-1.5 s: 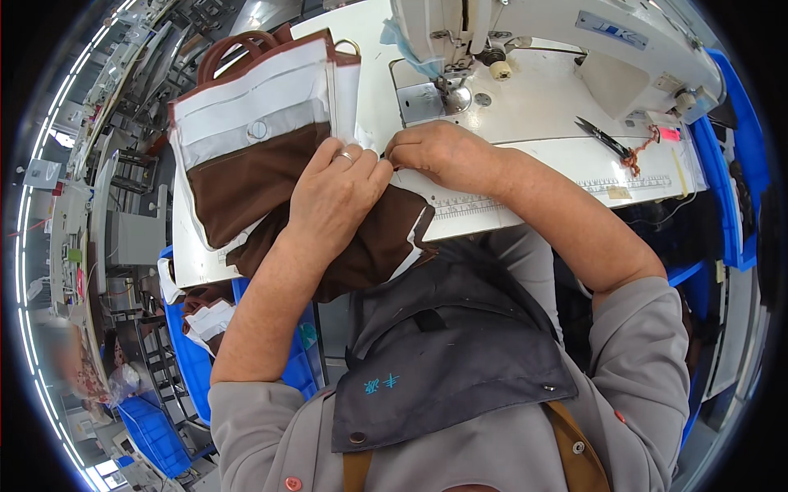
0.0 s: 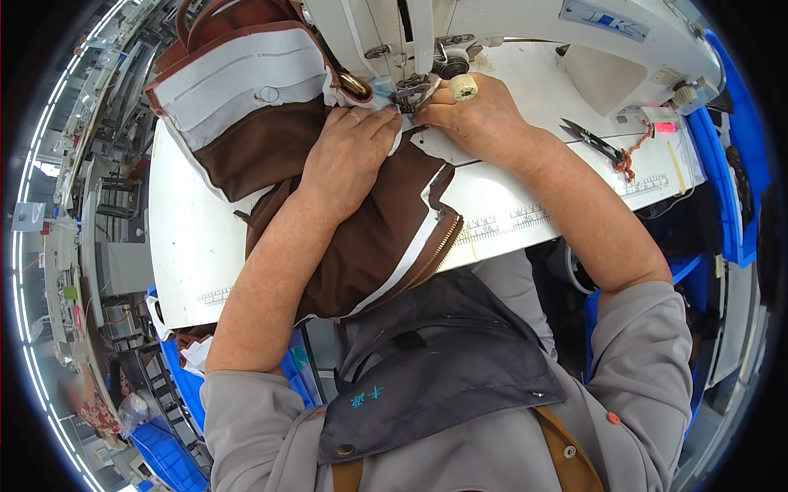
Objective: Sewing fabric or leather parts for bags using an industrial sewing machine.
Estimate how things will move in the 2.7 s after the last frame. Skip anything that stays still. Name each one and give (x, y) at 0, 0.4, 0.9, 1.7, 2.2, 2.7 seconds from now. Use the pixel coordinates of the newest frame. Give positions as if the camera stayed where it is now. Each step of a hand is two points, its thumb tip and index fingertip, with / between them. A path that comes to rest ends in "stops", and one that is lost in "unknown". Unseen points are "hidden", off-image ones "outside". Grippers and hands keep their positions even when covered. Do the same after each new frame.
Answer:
left hand: (372, 145)/(396, 120) (374, 144)/(397, 120) (371, 135)/(395, 111) (379, 129)/(396, 118) (378, 121)/(396, 112) (377, 120)/(397, 112)
right hand: (436, 123)/(423, 120) (435, 121)/(421, 119) (436, 117)/(421, 111) (441, 115)/(424, 108) (441, 113)/(428, 106) (457, 63)/(451, 87)

